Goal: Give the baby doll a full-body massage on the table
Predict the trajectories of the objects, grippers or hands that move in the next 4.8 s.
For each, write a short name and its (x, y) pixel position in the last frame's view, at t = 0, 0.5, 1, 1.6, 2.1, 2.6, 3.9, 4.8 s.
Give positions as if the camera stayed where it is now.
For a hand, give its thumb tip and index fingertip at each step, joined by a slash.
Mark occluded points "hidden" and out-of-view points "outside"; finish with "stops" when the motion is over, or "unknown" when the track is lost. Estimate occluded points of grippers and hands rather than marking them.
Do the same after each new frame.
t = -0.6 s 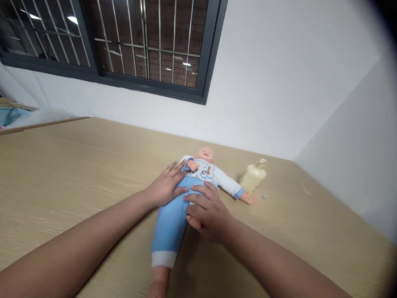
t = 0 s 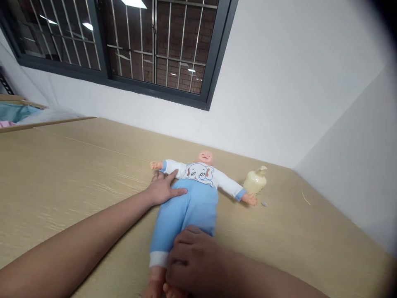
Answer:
baby doll in blue overalls: (195, 192) (196, 192) (195, 191) (191, 195) (195, 195) (195, 196) (196, 199) (197, 200)
left hand: (186, 190)/(175, 170) (186, 192)/(181, 169) (188, 192)/(190, 175) (184, 190)/(171, 167) (185, 188)/(173, 172) (186, 189)/(182, 180) (196, 200)/(195, 181) (194, 201)/(193, 179)
right hand: (167, 283)/(179, 279) (175, 272)/(179, 265) (185, 232)/(185, 226) outside/(161, 290) (179, 271)/(182, 261) (216, 189)/(215, 192) (202, 203)/(202, 188) (203, 205)/(205, 188)

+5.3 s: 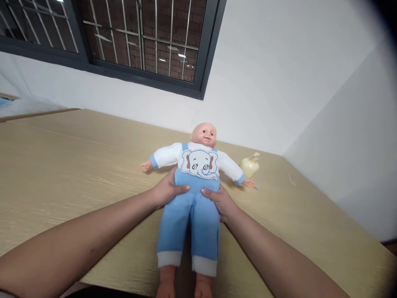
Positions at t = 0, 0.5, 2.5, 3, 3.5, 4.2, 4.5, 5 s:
baby doll in blue overalls: (195, 185) (195, 185) (178, 201) (185, 191) (190, 183) (194, 188) stops
right hand: (204, 190)/(204, 173) (206, 190)/(205, 174) (212, 209)/(191, 187) unknown

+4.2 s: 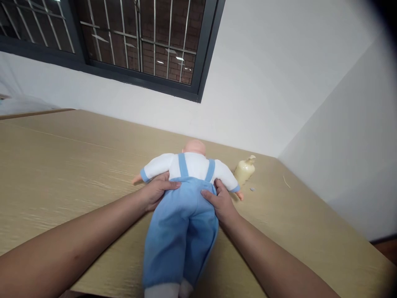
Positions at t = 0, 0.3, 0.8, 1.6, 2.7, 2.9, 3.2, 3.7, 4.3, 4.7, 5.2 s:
baby doll in blue overalls: (191, 190) (191, 192) (191, 191) (191, 196) (192, 197) (191, 197) (192, 203) (191, 206) (194, 208) (192, 210) (192, 215)
left hand: (183, 185)/(189, 174) (183, 185)/(187, 177) (183, 181)/(180, 182) (189, 216)/(193, 180) (191, 203)/(192, 194) (190, 201)/(192, 195) (188, 199)/(188, 203) (188, 201)/(194, 198) (190, 198)/(192, 196) stops
right hand: (203, 190)/(206, 180) (202, 190)/(207, 185) (202, 188)/(207, 189) (187, 223)/(193, 186) (195, 204)/(193, 193) (195, 205)/(193, 195) (199, 200)/(197, 205) (196, 200)/(194, 204) (202, 202)/(198, 202) (198, 203)/(194, 199) (198, 204)/(197, 197)

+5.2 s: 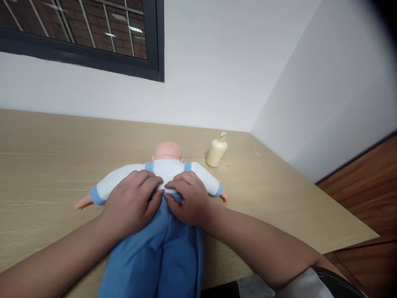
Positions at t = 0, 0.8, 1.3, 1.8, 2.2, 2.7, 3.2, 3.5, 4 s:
left hand: (161, 191)/(161, 187) (162, 191)/(165, 179) (162, 179)/(162, 181) (163, 182)/(168, 176) (161, 183)/(164, 168) (162, 182)/(165, 170) (164, 183)/(166, 168) (163, 182)/(162, 163) (160, 181)/(159, 168)
right hand: (168, 196)/(166, 189) (171, 190)/(168, 178) (173, 183)/(169, 180) (173, 182)/(167, 177) (175, 183)/(168, 169) (174, 182)/(170, 170) (173, 182)/(172, 170) (173, 182)/(176, 164) (175, 182)/(175, 167)

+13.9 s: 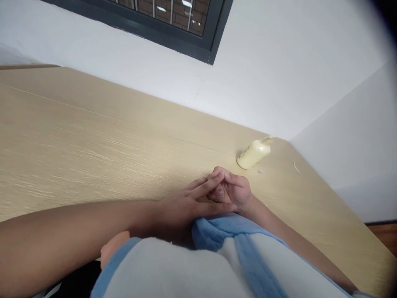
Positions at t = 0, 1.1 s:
right hand: (223, 175)/(215, 176) (214, 171)/(210, 168)

